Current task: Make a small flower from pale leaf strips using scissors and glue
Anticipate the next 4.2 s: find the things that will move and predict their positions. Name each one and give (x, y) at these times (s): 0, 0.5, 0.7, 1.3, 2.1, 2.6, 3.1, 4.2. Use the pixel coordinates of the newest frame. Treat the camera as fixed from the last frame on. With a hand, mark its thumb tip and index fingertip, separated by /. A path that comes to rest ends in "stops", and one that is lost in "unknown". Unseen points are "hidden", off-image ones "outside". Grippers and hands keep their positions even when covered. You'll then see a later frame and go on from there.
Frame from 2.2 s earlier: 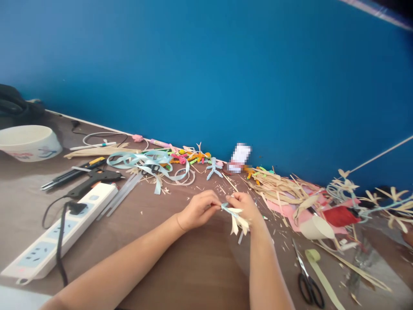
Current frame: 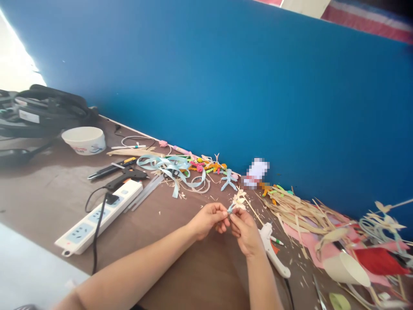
left hand: (229, 211)/(226, 215) (229, 214)/(225, 218) (228, 215)/(226, 219) (227, 214)/(225, 218) (223, 208)/(221, 212) (223, 215)/(226, 216) (227, 215)/(228, 222) (221, 218)/(223, 220)
right hand: (229, 212)/(231, 213) (230, 213)/(231, 216) (230, 213)/(233, 215) (229, 211)/(229, 215) (225, 212)/(223, 211) (228, 211)/(229, 214) (231, 216)/(232, 220) (226, 215)/(230, 219)

